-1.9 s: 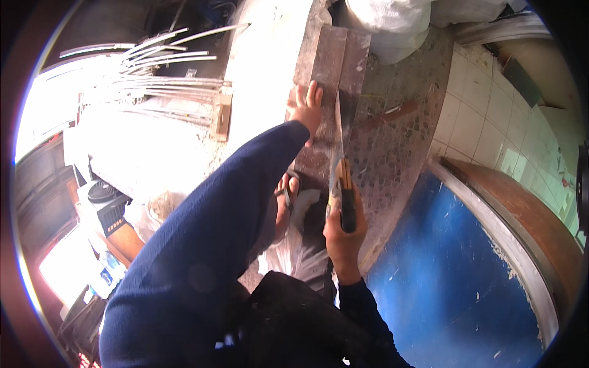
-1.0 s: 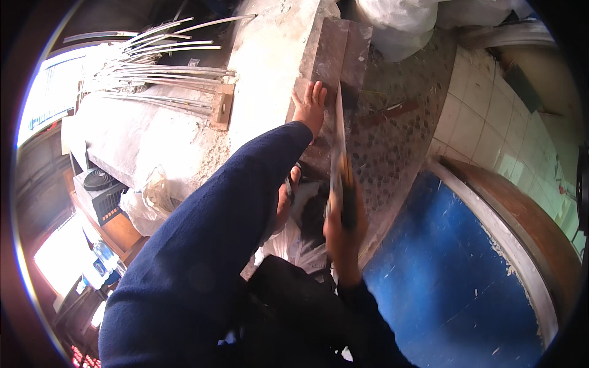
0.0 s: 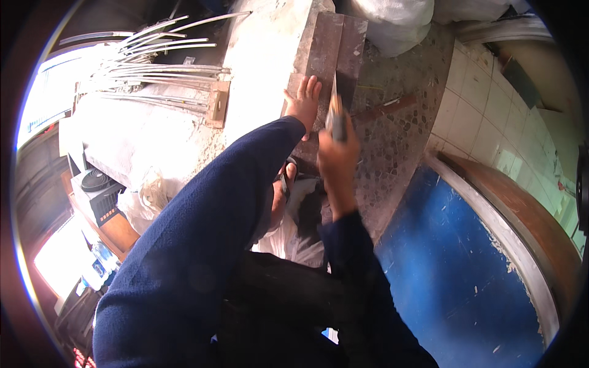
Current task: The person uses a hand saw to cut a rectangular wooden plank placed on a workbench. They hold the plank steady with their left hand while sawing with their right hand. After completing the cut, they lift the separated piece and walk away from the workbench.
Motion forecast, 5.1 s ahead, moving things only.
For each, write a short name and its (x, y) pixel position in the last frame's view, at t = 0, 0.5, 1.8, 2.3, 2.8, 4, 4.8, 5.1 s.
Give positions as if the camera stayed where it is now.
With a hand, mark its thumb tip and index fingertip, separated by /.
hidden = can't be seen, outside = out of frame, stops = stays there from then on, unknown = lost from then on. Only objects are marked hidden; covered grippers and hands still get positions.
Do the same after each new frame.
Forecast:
hand saw with orange and black handle: (336, 105) (342, 98) (340, 140) (331, 113) (338, 121) (323, 153) (340, 118) (333, 146)
left hand: (305, 133)/(318, 80) (307, 135)/(320, 81) (307, 137)/(324, 84) (302, 137)/(312, 89) (301, 143)/(313, 96) (294, 144)/(303, 95) (294, 142)/(305, 90) (294, 140)/(305, 87)
right hand: (325, 140)/(336, 124) (329, 142)/(341, 122) (328, 183)/(342, 157) (321, 151)/(336, 128) (331, 158)/(343, 139) (315, 194)/(330, 173) (317, 159)/(335, 137) (315, 184)/(335, 163)

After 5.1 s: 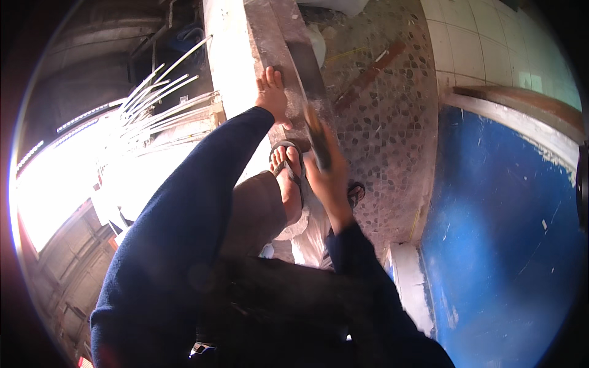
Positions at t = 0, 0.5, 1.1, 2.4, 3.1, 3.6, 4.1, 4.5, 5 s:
hand saw with orange and black handle: (309, 109) (312, 83) (306, 140) (305, 133) (310, 96) (309, 96) (307, 119) (309, 106) (308, 125)
right hand: (308, 155)/(320, 125) (302, 132)/(314, 104) (303, 178)/(318, 148) (305, 180)/(320, 146) (304, 149)/(317, 120) (308, 150)/(318, 123) (303, 171)/(319, 137) (306, 163)/(323, 130) (309, 182)/(322, 153)

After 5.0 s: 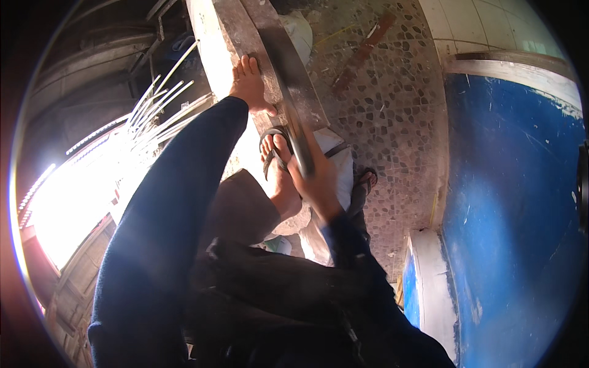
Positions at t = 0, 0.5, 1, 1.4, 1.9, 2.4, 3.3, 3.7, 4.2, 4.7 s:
hand saw with orange and black handle: (289, 105) (290, 136) (319, 179) (288, 146) (315, 170) (309, 178) (315, 165) (301, 143) (303, 157) (315, 181)
right hand: (298, 167)/(308, 133) (299, 183)/(310, 147) (326, 230)/(339, 201) (297, 200)/(307, 159) (327, 240)/(338, 198) (304, 205)/(321, 166) (332, 231)/(345, 192) (307, 210)/(320, 171) (297, 205)/(315, 170) (314, 229)/(325, 194)

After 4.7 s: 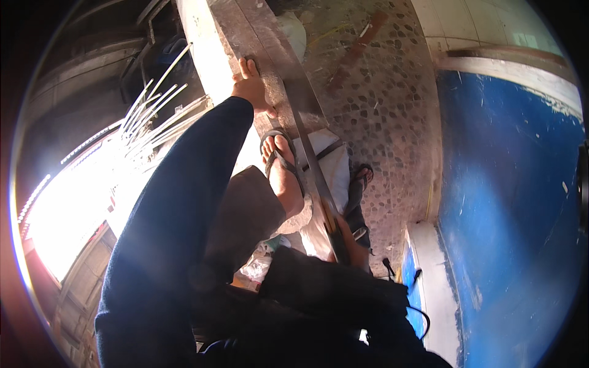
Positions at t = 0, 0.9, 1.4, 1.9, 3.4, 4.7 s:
hand saw with orange and black handle: (318, 179) (299, 142) (301, 147) (306, 154) (322, 179) (291, 97)
right hand: (319, 225)/(327, 192) (313, 198)/(318, 163) (308, 194)/(317, 158) (324, 205)/(327, 171) (333, 225)/(338, 195) (292, 146)/(302, 112)

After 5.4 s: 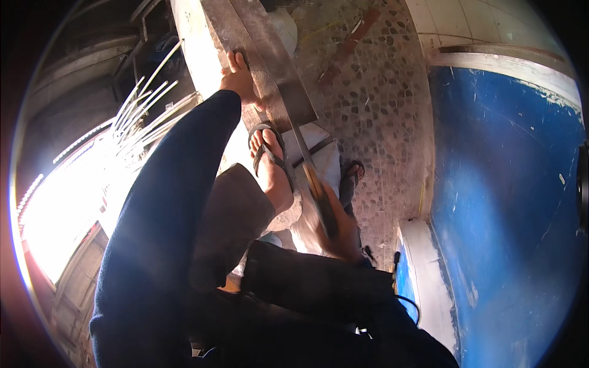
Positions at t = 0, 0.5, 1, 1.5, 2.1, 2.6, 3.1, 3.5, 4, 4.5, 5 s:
hand saw with orange and black handle: (306, 156) (303, 147) (310, 115) (396, 209) (381, 200) (372, 186) (362, 173) (364, 170) (388, 157) (316, 139) (318, 161)
brown wooden plank: (256, 53) (256, 53) (256, 53) (254, 55) (336, 38) (344, 44) stops
narrow brown wooden strip: hidden (287, 34) (287, 34) (287, 34) (287, 34) (287, 34) (299, 24) (293, 30) (290, 34) (260, 104) (274, 113)
left hand: (261, 110)/(239, 54) (259, 108)/(236, 53) (262, 109)/(237, 53) (284, 83)/(232, 69) (339, 76)/(323, 40) (275, 31)/(272, 16) (255, 16)/outside (250, 25)/(253, 12) (227, 72)/(227, 45) (229, 131)/(218, 111) (237, 148)/(227, 127)
right hand: (319, 217)/(326, 182) (321, 216)/(329, 181) (321, 158)/(328, 130) (387, 238)/(399, 224) (374, 237)/(383, 225) (365, 224)/(377, 210) (355, 214)/(368, 204) (356, 210)/(371, 197) (377, 210)/(392, 194) (341, 205)/(351, 174) (337, 227)/(345, 198)

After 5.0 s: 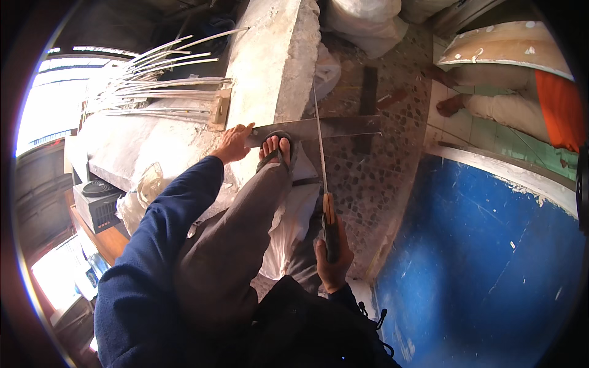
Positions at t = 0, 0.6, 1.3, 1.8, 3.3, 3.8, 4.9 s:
hand saw with orange and black handle: (325, 180) (327, 177) (336, 170) (337, 163) (359, 162) (361, 149) (315, 160)
narrow brown wooden strip: (309, 128) (297, 132) (270, 104) hidden (312, 90) (309, 110) (312, 135)
left hand: (246, 145)/(248, 123) (246, 130)/(232, 121) (226, 70)/(228, 70) unknown
right hand: (318, 241)/(336, 218) (328, 244)/(346, 221) (332, 234)/(352, 210) (328, 219)/(349, 199) (337, 208)/(362, 195) (339, 207)/(365, 192) (308, 222)/(327, 199)

